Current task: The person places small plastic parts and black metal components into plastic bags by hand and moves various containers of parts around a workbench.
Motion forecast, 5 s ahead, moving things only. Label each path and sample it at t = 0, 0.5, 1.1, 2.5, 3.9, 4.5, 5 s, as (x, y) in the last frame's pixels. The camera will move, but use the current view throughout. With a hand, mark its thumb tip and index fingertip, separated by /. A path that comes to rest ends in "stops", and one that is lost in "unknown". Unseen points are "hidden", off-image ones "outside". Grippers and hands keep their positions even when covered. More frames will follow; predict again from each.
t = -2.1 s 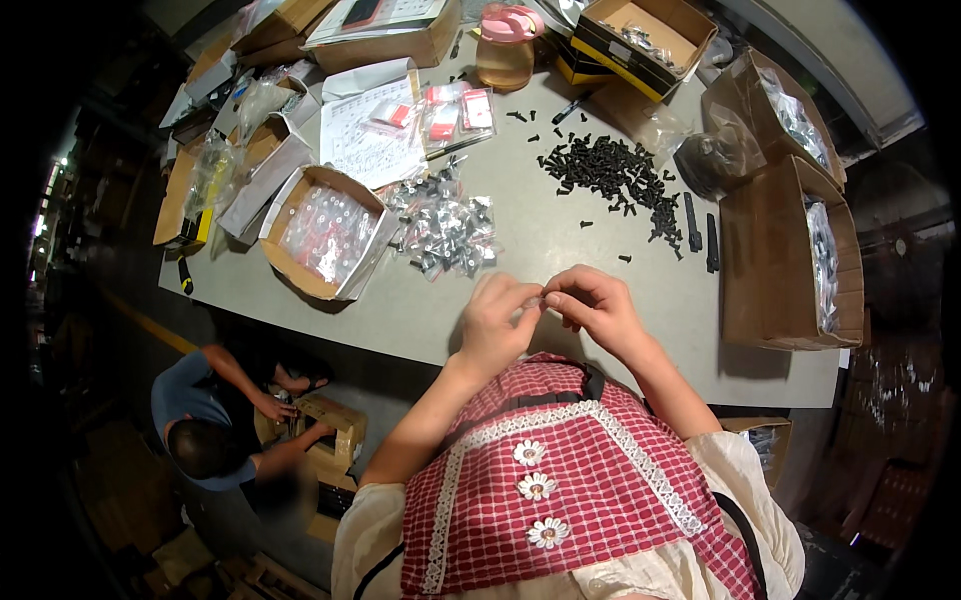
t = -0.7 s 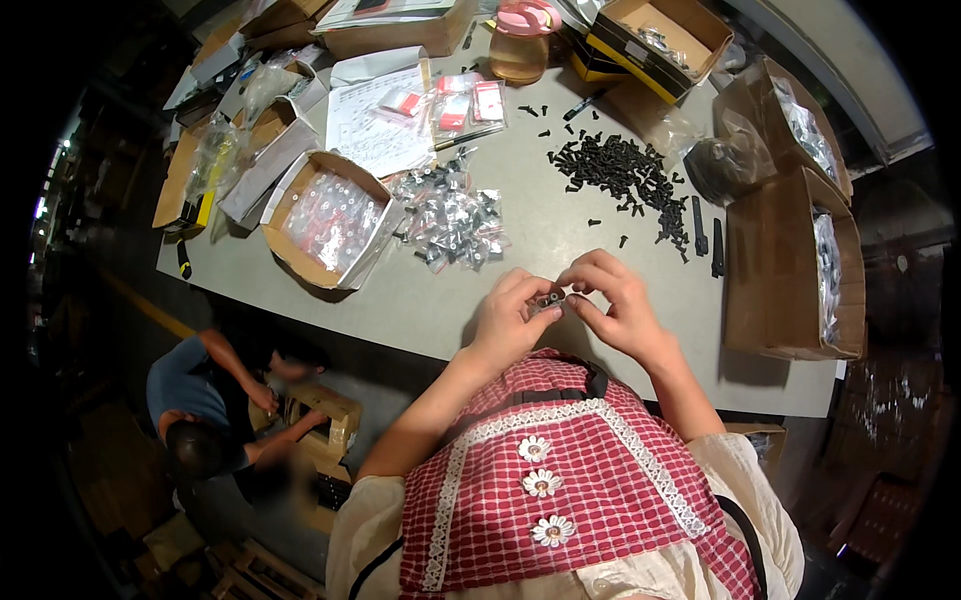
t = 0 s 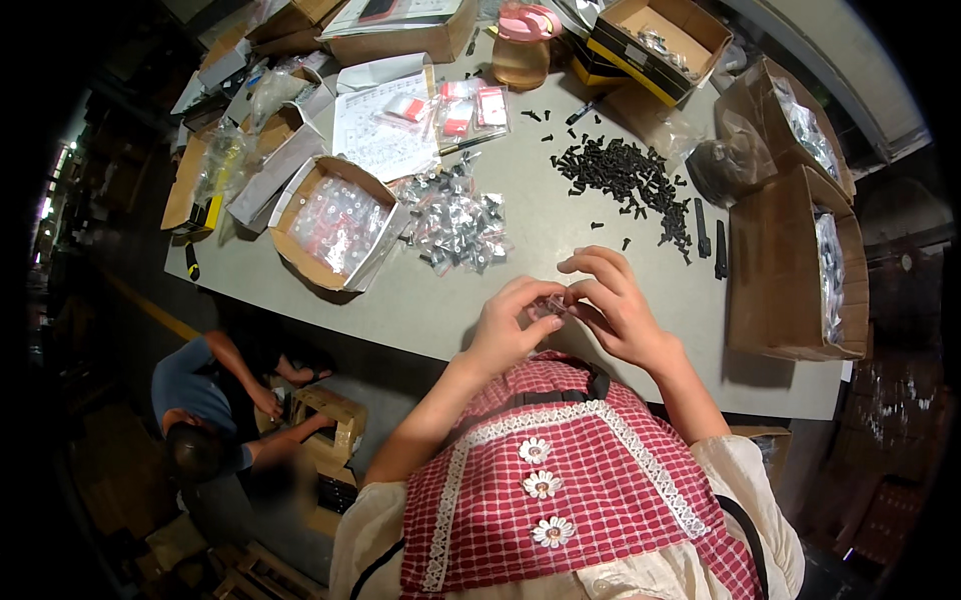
small clear zip bag: (550, 306) (553, 299) (543, 301) (511, 273) stops
small clear zip bag: hidden hidden hidden hidden (519, 260) (545, 291) (550, 303)
black screw: (596, 225) (596, 225) (596, 225) (627, 246) (577, 289) hidden hidden
black screw: (626, 243) (626, 243) (626, 243) hidden (598, 290) hidden hidden
left hand: (559, 320)/(563, 296) (541, 295)/(539, 288) (537, 298)/(534, 297) (354, 222)/(349, 225) (510, 273)/(508, 274) (550, 306)/(547, 298) (554, 313)/(553, 300)
right hand: (580, 312)/(573, 299) (588, 310)/(570, 288) (548, 311)/(553, 297) (656, 244)/(625, 245) (582, 288)/(573, 288) (568, 288)/(559, 289) (568, 301)/(563, 307)

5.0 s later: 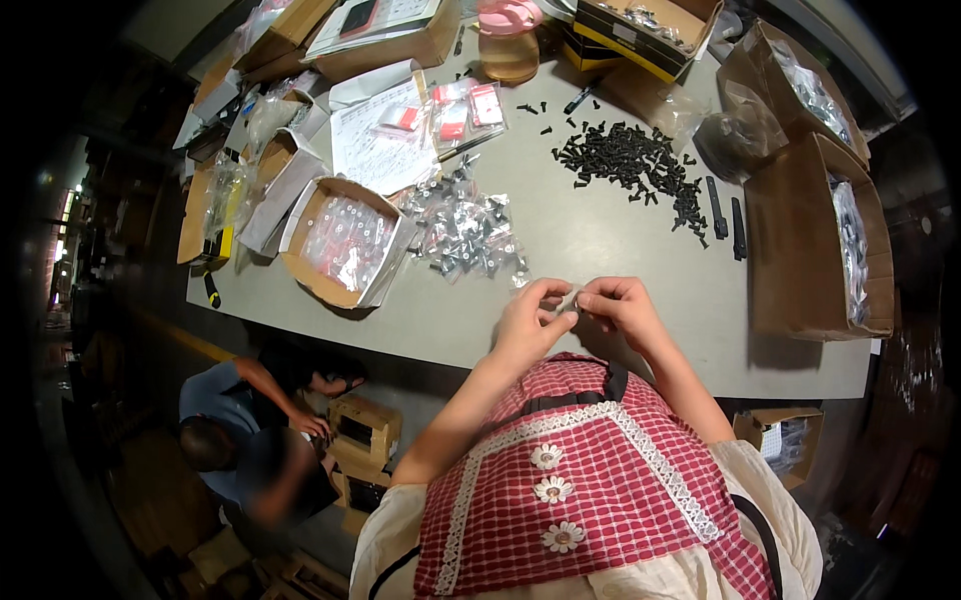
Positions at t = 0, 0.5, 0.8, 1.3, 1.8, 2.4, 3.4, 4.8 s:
small clear zip bag: (565, 301) (570, 312) (554, 320) (547, 320) (553, 318) (561, 316) (562, 318) (568, 329)
left hand: (569, 311)/(568, 297) (565, 311)/(573, 298) (549, 307)/(553, 301) (545, 306)/(534, 315) (555, 309)/(543, 312) (566, 319)/(570, 300) (567, 318)/(569, 304) (589, 340)/(581, 319)
right hand: (582, 298)/(578, 304) (575, 313)/(573, 305) (602, 290)/(586, 290) (608, 316)/(584, 296) (596, 307)/(579, 294) (585, 311)/(568, 304) (588, 331)/(577, 307) (600, 335)/(585, 314)

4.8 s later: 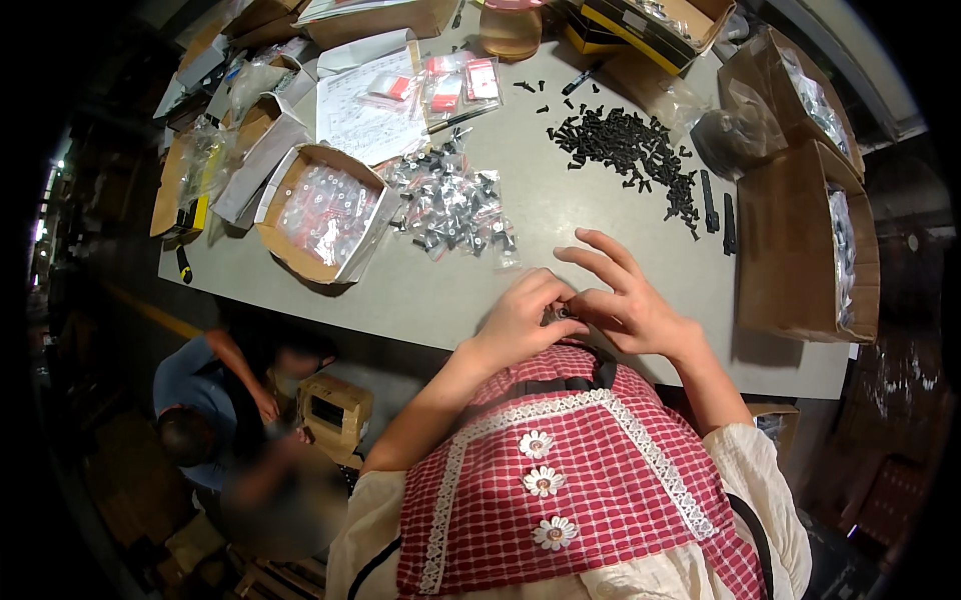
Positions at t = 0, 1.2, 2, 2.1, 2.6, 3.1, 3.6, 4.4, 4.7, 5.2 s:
small clear zip bag: (557, 313) (553, 284) hidden hidden hidden hidden hidden hidden hidden hidden
clear pack of red-striped zip bags: (461, 85) (461, 85) (461, 85) (461, 85) (457, 100) (401, 118) (352, 119) stops
slim black pen: (461, 118) (461, 118) (461, 118) (461, 118) (461, 118) (461, 118) (461, 118) (461, 118) (468, 117) (480, 115)
left hand: (578, 326)/(571, 304) (545, 280)/(542, 278) (464, 161)/(462, 155) (469, 118)/(456, 112) (485, 98)/(466, 77) (420, 112)/(425, 100) (455, 66)/(451, 46) (488, 96)/(481, 67) (505, 109)/(508, 79) (510, 104)/(522, 94)
right hand: (591, 322)/(577, 299) (571, 288)/(567, 269) (574, 230)/(580, 230) (566, 230)/(573, 227) (565, 236)/(571, 229) (568, 237)/(574, 231) (574, 237)/(578, 224) (572, 237)/(575, 223) (572, 238)/(574, 224) (495, 153)/(491, 128)

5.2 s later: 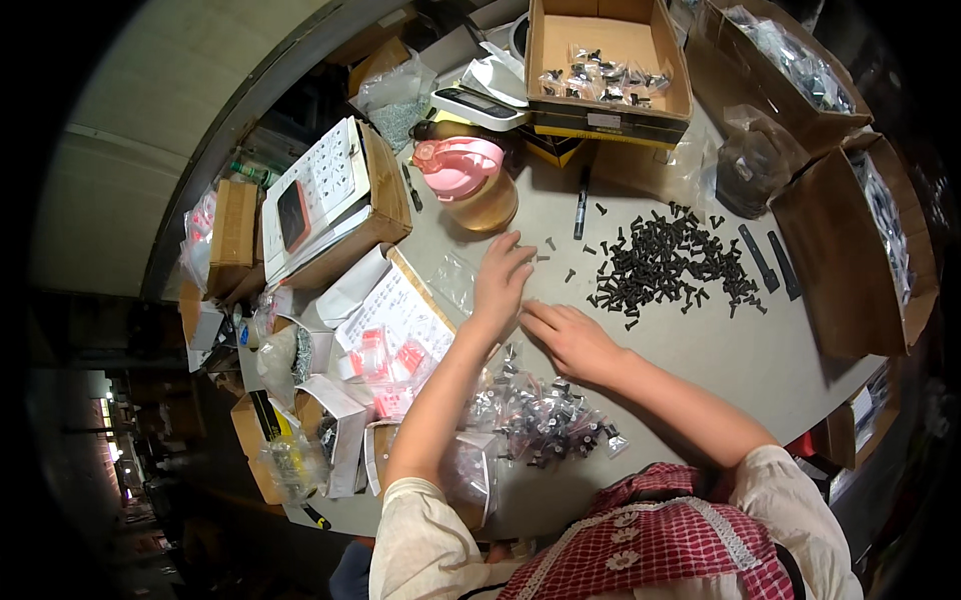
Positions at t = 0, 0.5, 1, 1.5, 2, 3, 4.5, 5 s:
small clear zip bag: hidden hidden hidden hidden hidden hidden (562, 482) (649, 491)
slim black pen: (514, 319) (579, 344) (654, 372) (583, 336) (536, 343) stops
small bunch of black screws: hidden hidden (574, 280) (622, 339) (668, 403) stops
left hand: (527, 269)/(531, 250) (529, 265)/(537, 240) (587, 309)/(563, 278) (685, 397)/(681, 372) (512, 479)/(516, 460) (437, 451)/(434, 451) (561, 482)/(555, 490) (641, 489)/(649, 479)
right hand: (548, 342)/(530, 321) (531, 367)/(532, 354) (683, 389)/(687, 379) (603, 342)/(608, 336) (702, 371)/(696, 355) (704, 373)/(694, 386) (716, 394)/(703, 391) (707, 411)/(704, 414)

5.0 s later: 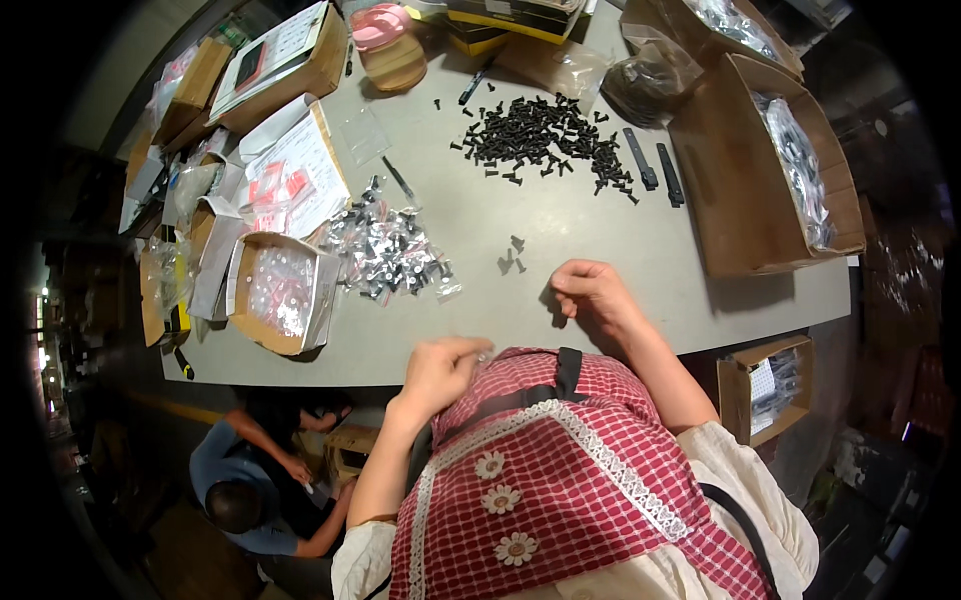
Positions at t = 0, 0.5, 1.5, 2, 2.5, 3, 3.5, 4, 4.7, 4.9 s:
small clear zip bag: (482, 358) hidden hidden hidden (510, 315) (503, 321) (502, 318) (498, 304) stops
left hand: (474, 353)/(484, 344) (490, 353)/(497, 347) (496, 335)/(475, 340) (494, 343)/(482, 334) (505, 320)/(497, 311) (507, 318)/(500, 307) (514, 325)/(512, 306) (496, 310)/(496, 284) stops
right hand: (556, 277)/(553, 284) (541, 288)/(549, 295) (550, 283)/(552, 290) (540, 288)/(538, 291) (515, 293)/(507, 298) (513, 311)/(500, 311) (528, 324)/(513, 313) (525, 309)/(515, 296) (534, 300)/(519, 285) (526, 311)/(516, 298)

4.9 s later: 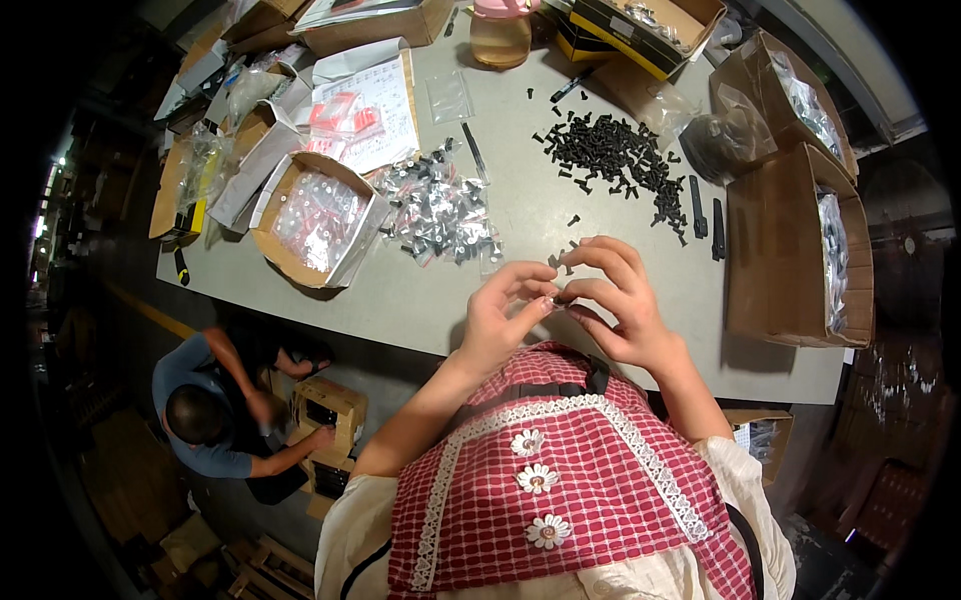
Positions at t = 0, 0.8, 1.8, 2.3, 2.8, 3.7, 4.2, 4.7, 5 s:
small clear zip bag: hidden hidden hidden hidden hidden hidden (332, 225) (429, 245) (473, 255)
left hand: (548, 303)/(549, 273) (530, 301)/(536, 280) (535, 297)/(531, 293) (348, 219)/(324, 202) (338, 225)/(337, 221) (358, 216)/(345, 214) (327, 212)/(326, 213) (431, 237)/(418, 220) (478, 245)/(483, 238)
right hand: (577, 312)/(574, 296) (594, 298)/(595, 292) (547, 302)/(553, 299) (591, 239)/(591, 223) (595, 234)/(601, 234) (586, 240)/(598, 244) (610, 243)/(609, 247) (596, 228)/(606, 225) (589, 250)/(590, 246)

